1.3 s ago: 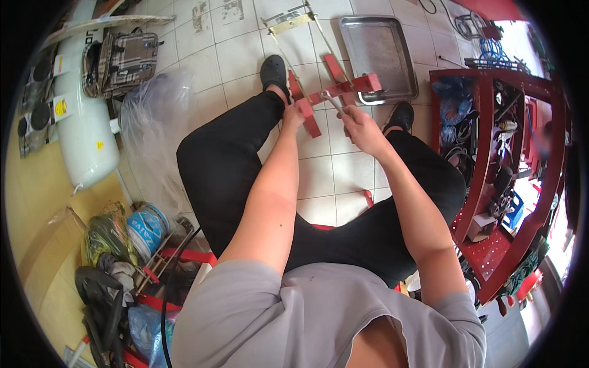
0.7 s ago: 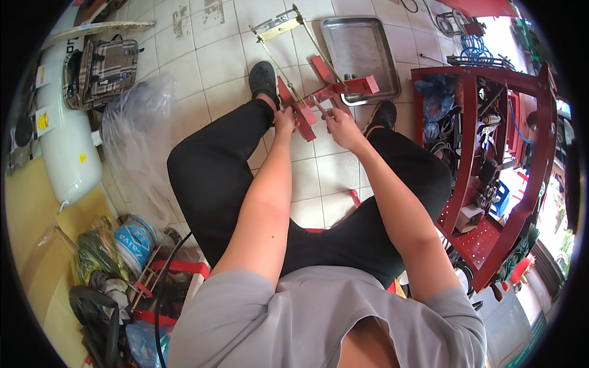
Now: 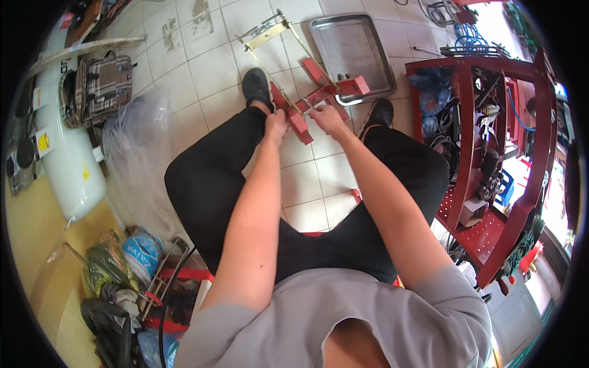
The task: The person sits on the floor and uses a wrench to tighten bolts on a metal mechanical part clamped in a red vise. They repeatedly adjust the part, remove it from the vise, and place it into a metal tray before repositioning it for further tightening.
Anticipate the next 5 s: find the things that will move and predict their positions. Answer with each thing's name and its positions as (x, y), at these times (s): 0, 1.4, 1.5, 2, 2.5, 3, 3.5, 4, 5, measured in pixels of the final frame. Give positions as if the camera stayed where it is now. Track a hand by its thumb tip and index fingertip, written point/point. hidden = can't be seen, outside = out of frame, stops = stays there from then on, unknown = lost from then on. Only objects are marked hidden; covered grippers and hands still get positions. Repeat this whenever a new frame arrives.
silver wrench: (311, 108) (314, 99) (311, 96) (405, 83) (399, 77) (423, 70) (438, 74) (426, 63) (347, 117)
small metal bolt: hidden hidden hidden (378, 99) (369, 97) (364, 97) (360, 96) (388, 98) hidden
left hand: (281, 111)/(288, 119) (273, 109)/(276, 115) (260, 101)/(268, 107) (366, 86)/(365, 87) (357, 104)/(358, 103) (345, 96)/(344, 97) (345, 104)/(342, 99) (350, 163)/(345, 160) (281, 92)/(277, 88)
right hand: (310, 111)/(315, 113) (311, 103)/(312, 106) (309, 103)/(311, 105) (388, 96)/(381, 96) (394, 92)/(393, 90) (418, 78)/(410, 81) (431, 76)/(422, 79) (424, 74)/(412, 70) (341, 132)/(346, 137)

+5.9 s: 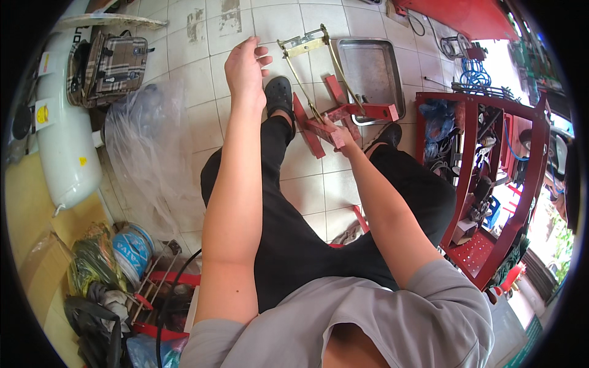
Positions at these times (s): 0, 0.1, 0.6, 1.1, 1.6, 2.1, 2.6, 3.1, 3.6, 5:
left hand: (255, 38)/(260, 39) (260, 37)/(266, 38) (272, 34)/(278, 37) (277, 33)/(285, 34) (257, 33)/(263, 35) (269, 31)/(275, 34) (310, 97)/(306, 76) (299, 49)/(289, 43) (283, 42)/(279, 41) (283, 51)/(290, 53)
right hand: (327, 119)/(326, 127) (327, 121)/(327, 127) (330, 120)/(329, 128) (323, 117)/(327, 122) (327, 122)/(326, 119) (331, 108)/(340, 118) (320, 66)/(331, 88) (374, 112)/(363, 117) (342, 92)/(333, 88) (342, 105)/(334, 103)

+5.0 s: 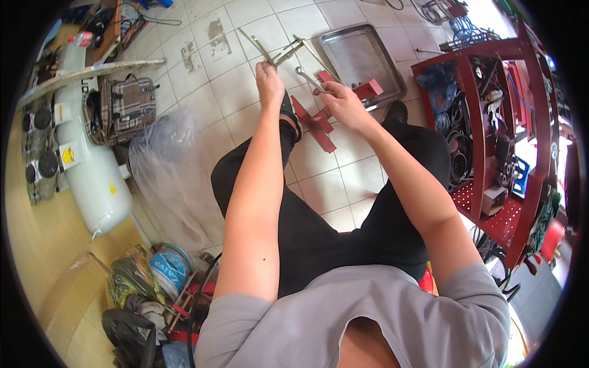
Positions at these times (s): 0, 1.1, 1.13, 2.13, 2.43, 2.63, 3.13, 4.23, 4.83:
silver wrench: (311, 81) (283, 82) (282, 81) (252, 78) (248, 64) (242, 63) hidden (313, 68) (317, 110)
red metal stand base: (327, 112) (327, 112) (327, 112) (327, 112) (327, 112) (327, 112) (327, 112) (337, 115) (333, 140)
brass-colored hinged arm frame: (287, 54) (279, 58) (280, 58) (273, 61) (272, 60) (273, 62) (268, 55) (292, 57) (302, 79)
left hand: (263, 62)/(271, 62) (279, 84)/(274, 72) (280, 85)/(276, 73) (262, 70)/(263, 69) (259, 61)/(259, 60) (254, 59)/(255, 61) (277, 67)/(274, 68) (298, 68)/(289, 64) (310, 95)/(304, 87)
right hand: (322, 95)/(318, 95) (287, 86)/(294, 81) (289, 85)/(295, 80) (264, 46)/(267, 40) (263, 49)/(267, 41) (262, 49)/(266, 42) (262, 63)/(272, 48) (333, 68)/(338, 63) (333, 116)/(339, 113)

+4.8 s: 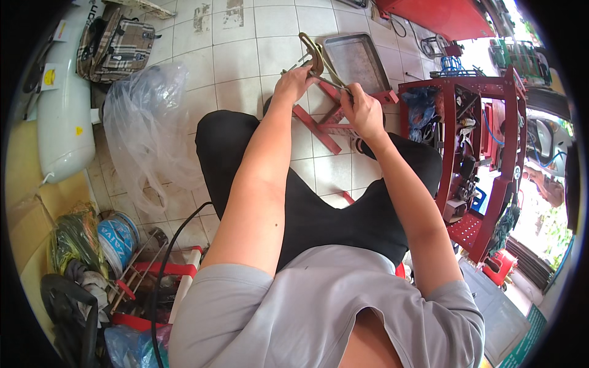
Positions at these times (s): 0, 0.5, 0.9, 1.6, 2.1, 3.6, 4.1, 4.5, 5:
silver wrench: (331, 85) (331, 86) (325, 100) (317, 88) (311, 82) (303, 80) (312, 79) (320, 82) (330, 87)
red metal stand base: (335, 117) (349, 111) stops
left hand: (316, 78)/(311, 70) (314, 80)/(308, 75) (314, 84)/(306, 81) (314, 79)/(306, 76) (306, 70)/(299, 71) (302, 68)/(295, 70) (306, 76)/(302, 74) (311, 81)/(304, 77) (312, 72)/(306, 61)
right hand: (344, 93)/(350, 92) (346, 92)/(349, 89) (338, 104)/(341, 101) (329, 105)/(328, 98) (321, 99)/(322, 85) (311, 96)/(314, 96) (320, 90)/(322, 93) (313, 79)/(316, 78) (289, 64)/(292, 54)

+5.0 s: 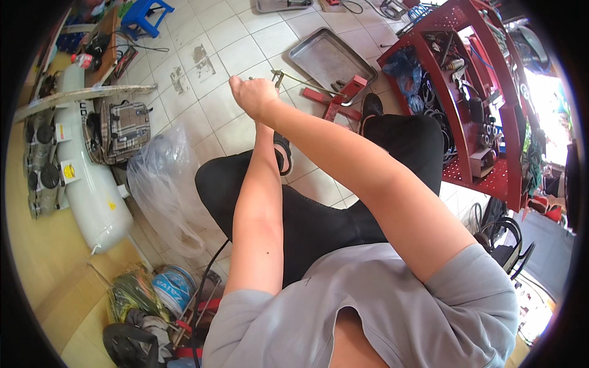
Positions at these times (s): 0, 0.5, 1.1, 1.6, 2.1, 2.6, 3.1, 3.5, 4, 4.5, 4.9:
silver wrench: (291, 100) (301, 101) (306, 106) hidden hidden hidden hidden hidden hidden hidden (306, 114)
left hand: (279, 91)/(271, 84) (284, 101)/(268, 97) (280, 110)/(271, 103) (267, 106)/(263, 108) (268, 106)/(270, 109) (258, 106)/(266, 110) (263, 106)/(270, 108) (262, 105)/(265, 107) (261, 106)/(265, 109) (260, 107)/(269, 110) (266, 106)/(269, 110)
right hand: (249, 97)/(248, 88) (302, 88)/(306, 86) (268, 103)/(264, 97) (272, 101)/(270, 100) (277, 101)/(271, 100) (273, 104)/(269, 101) (273, 106)/(267, 102) (273, 106)/(268, 102) (273, 103)/(269, 100) (276, 109)/(269, 104) (270, 108)/(268, 101)

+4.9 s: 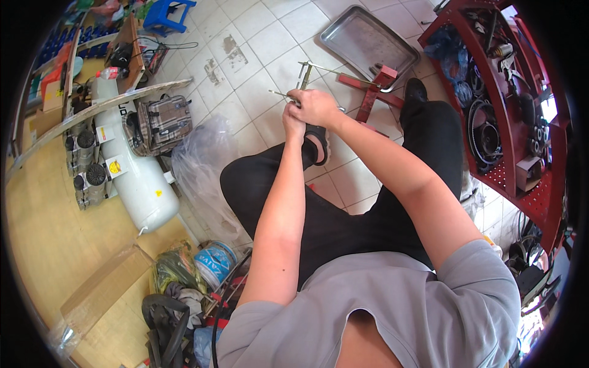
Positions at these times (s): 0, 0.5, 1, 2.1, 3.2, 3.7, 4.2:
left hand: (296, 99)/(302, 102) (300, 100)/(300, 102) (296, 98)/(307, 99) (303, 98)/(314, 101) stops
right hand: (297, 104)/(296, 96) (299, 103)/(302, 100) (298, 105)/(299, 99) (305, 96)/(305, 87) stops

